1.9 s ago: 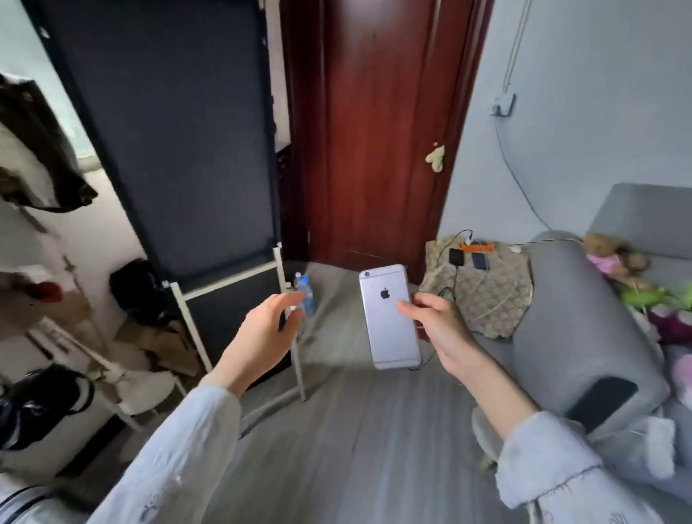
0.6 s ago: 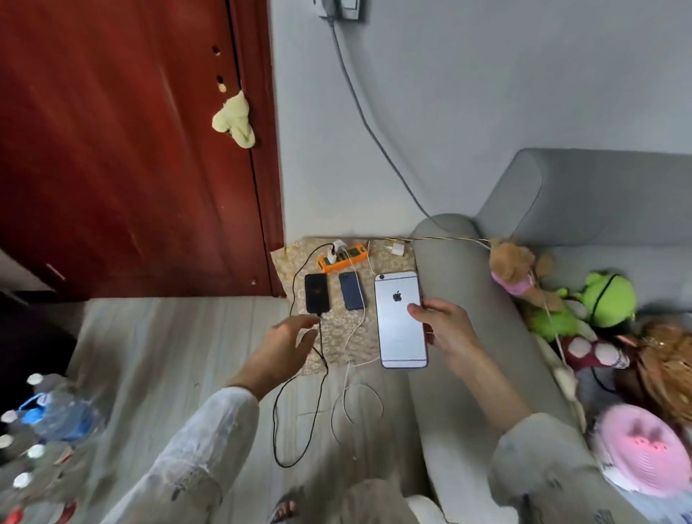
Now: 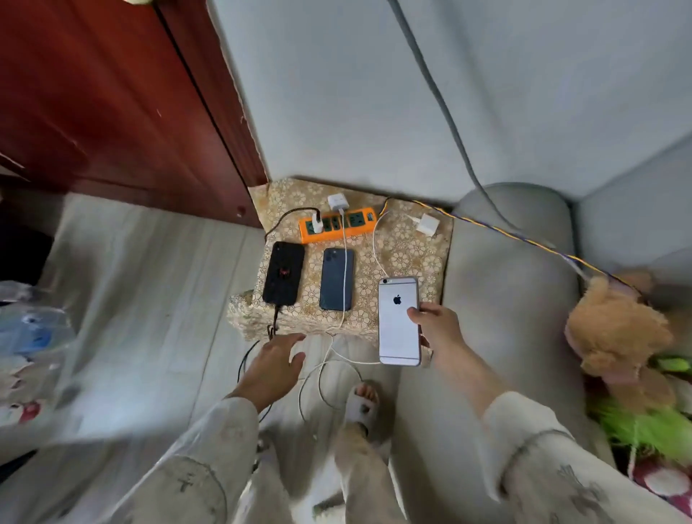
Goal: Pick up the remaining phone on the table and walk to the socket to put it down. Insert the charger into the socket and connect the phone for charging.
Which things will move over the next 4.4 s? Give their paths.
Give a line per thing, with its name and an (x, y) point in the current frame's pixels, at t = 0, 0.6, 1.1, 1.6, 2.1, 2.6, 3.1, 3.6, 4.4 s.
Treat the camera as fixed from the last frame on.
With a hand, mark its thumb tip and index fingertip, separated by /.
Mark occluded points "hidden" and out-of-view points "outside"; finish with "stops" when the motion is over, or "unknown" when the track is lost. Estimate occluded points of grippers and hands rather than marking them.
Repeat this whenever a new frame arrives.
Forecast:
silver iPhone: (399, 321) (371, 296) stops
white charger plug: (337, 201) (337, 201) (337, 201) (342, 194) (343, 217) (337, 217) stops
white charging cable: (339, 326) (339, 326) (339, 326) (356, 321) (361, 320) (362, 322) (364, 323) (362, 328) (312, 343)
left hand: (302, 352)/(302, 333) (305, 289)/(289, 257) (298, 298)/(291, 256) (296, 300)/(289, 257) (297, 297)/(289, 255) (294, 297)/(288, 254) (294, 297)/(288, 254) (298, 298)/(289, 256) (301, 323)/(314, 334)
right hand: (408, 315)/(404, 308) (381, 287)/(381, 292) (346, 212)/(353, 214) (336, 204)/(343, 197) (346, 226)/(337, 210) (335, 228)/(338, 217) (332, 229)/(333, 220) (332, 306)/(333, 315) (350, 297)/(339, 296)

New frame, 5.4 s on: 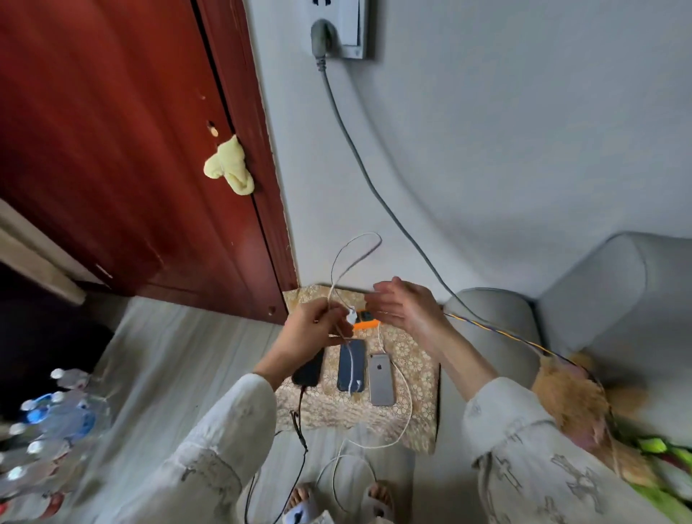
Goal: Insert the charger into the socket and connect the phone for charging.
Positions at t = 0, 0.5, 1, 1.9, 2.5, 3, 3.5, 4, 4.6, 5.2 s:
dark blue iPhone: (351, 365) (351, 365) (351, 365) (351, 365) (351, 365) (352, 362) (315, 371) (318, 369) (316, 369) (329, 374)
white charging cable: (337, 259) (283, 279) (355, 375) (373, 432) (367, 428) (369, 429) (343, 416) (337, 420) (336, 431) (336, 435)
left hand: (338, 309)/(349, 317) (277, 266)/(287, 268) (301, 362)/(310, 363) (339, 383)/(347, 374) (337, 370)/(336, 369) (346, 368)/(341, 365) (317, 379)/(323, 376) (319, 376)/(325, 371) (317, 379)/(319, 374) (321, 382)/(323, 378)
right hand: (388, 277)/(368, 291) (382, 323)/(384, 335) (441, 303)/(439, 301) (379, 377)/(370, 380) (372, 374)/(363, 374) (373, 373)/(364, 374) (351, 379)/(344, 381) (339, 382)/(334, 378) (341, 389)/(336, 397) (340, 384)/(336, 383)

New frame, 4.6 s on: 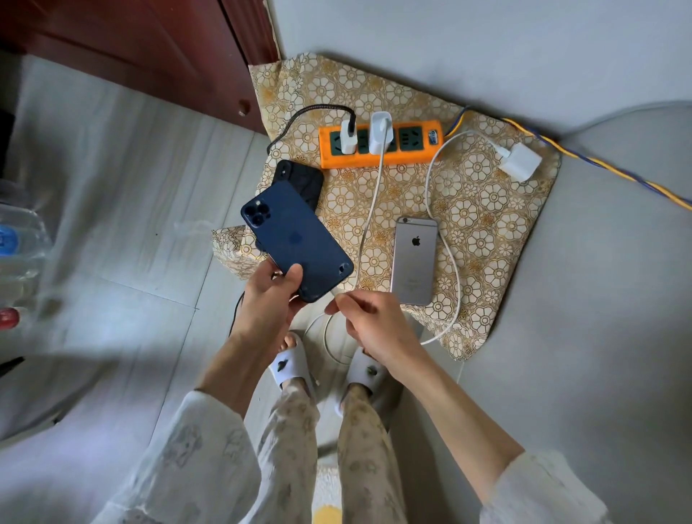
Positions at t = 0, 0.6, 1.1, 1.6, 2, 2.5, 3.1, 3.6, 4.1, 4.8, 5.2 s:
dark blue iPhone: (296, 241) (324, 244) (339, 227) stops
white charger plug: (520, 162) (520, 162) (520, 162) (520, 162) (513, 161) (476, 136) (429, 122) (419, 125) (414, 124) (412, 124) (417, 131)
white charging cable: (328, 335) (329, 324) (349, 293) stops
white charging cable: (455, 319) (455, 319) (455, 319) (455, 319) (453, 319) (459, 306) (457, 295) (454, 292) (452, 289) (456, 302) (448, 327)
left hand: (296, 265)/(300, 254) (306, 261)/(312, 252) (275, 259)/(285, 212) (286, 255)/(287, 208) (347, 246)/(348, 190) (346, 257)/(349, 189) (344, 257)/(348, 189) (344, 257)/(347, 188) (344, 255)/(346, 188) (345, 254)/(347, 187) (327, 252)/(336, 212)
right hand: (341, 294)/(329, 313) (342, 269)/(334, 263) (353, 248)/(349, 247) (380, 236)/(368, 247) (510, 171)/(520, 149) (463, 156)/(476, 119) (430, 147)/(429, 108) (418, 150)/(417, 113) (416, 148)/(413, 114) (415, 160)/(412, 111) (447, 281)/(458, 280)

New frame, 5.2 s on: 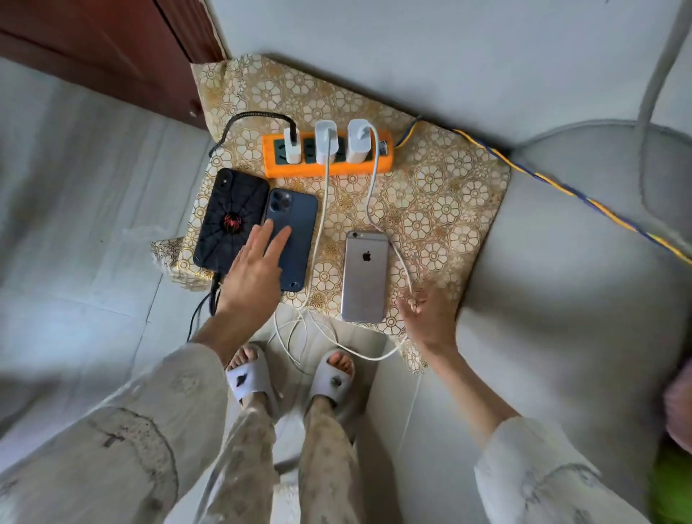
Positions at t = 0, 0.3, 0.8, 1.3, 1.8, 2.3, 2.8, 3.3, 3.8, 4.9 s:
white charging cable: (400, 344) (379, 343) (393, 316) (315, 316) (294, 383) hidden hidden hidden hidden hidden
left hand: (273, 268)/(282, 225) (295, 362)/(314, 334) (357, 344)/(355, 341) (307, 322)/(310, 324) (281, 321)/(290, 332) (271, 514)/(357, 431) unknown
right hand: (400, 296)/(411, 294) (389, 325)/(391, 329) (421, 290)/(411, 298) (358, 329)/(357, 327) (301, 408)/(295, 409) (560, 443)/(494, 488) unknown

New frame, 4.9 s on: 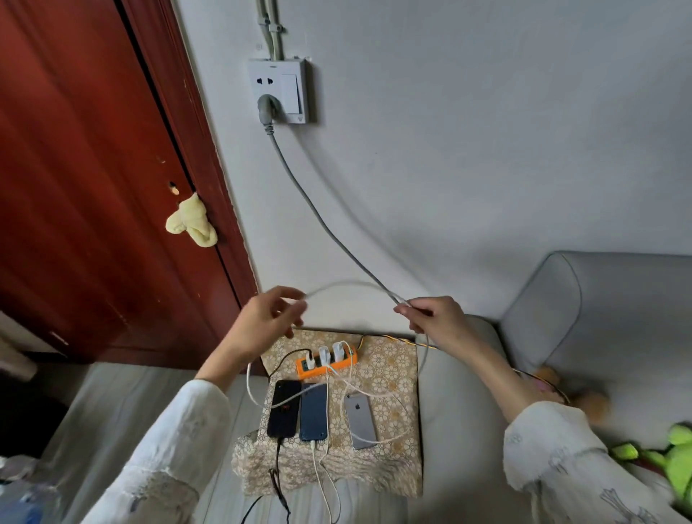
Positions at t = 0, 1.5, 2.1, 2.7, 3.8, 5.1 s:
white charging cable: (351, 282) (418, 423) (413, 435) (391, 475) (362, 456) (336, 404)
left hand: (303, 301)/(306, 298) (349, 425)/(355, 428) (369, 391)/(356, 374) (361, 477)/(352, 461) (313, 421)/(306, 421) (353, 417)/(356, 422)
right hand: (398, 307)/(396, 320) (410, 364)/(406, 361) (394, 354)/(392, 355) (406, 452)/(401, 459) (391, 442)/(383, 445) (378, 437)/(371, 438)

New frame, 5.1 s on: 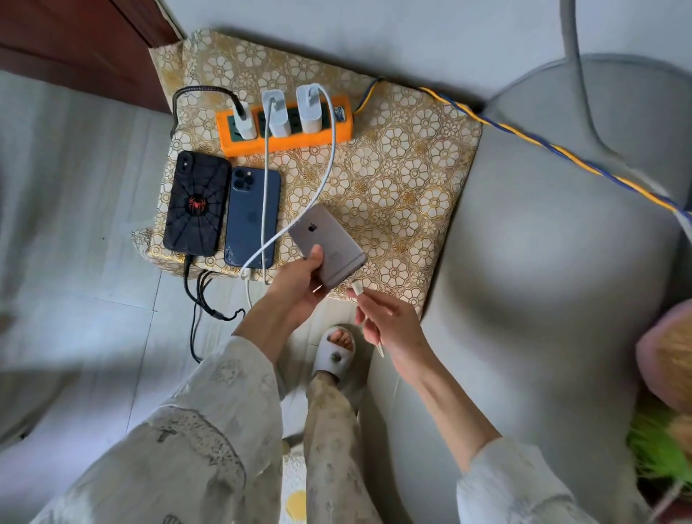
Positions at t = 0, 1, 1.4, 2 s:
silver iPhone: (328, 245) (319, 247) (330, 248) (323, 230)
left hand: (321, 247)/(328, 253) (315, 253)/(322, 255) (325, 256)/(330, 263) (276, 278)/(287, 268)
right hand: (357, 297)/(344, 296) (356, 294)/(345, 286) (355, 309)/(341, 307) (339, 249)/(335, 241)

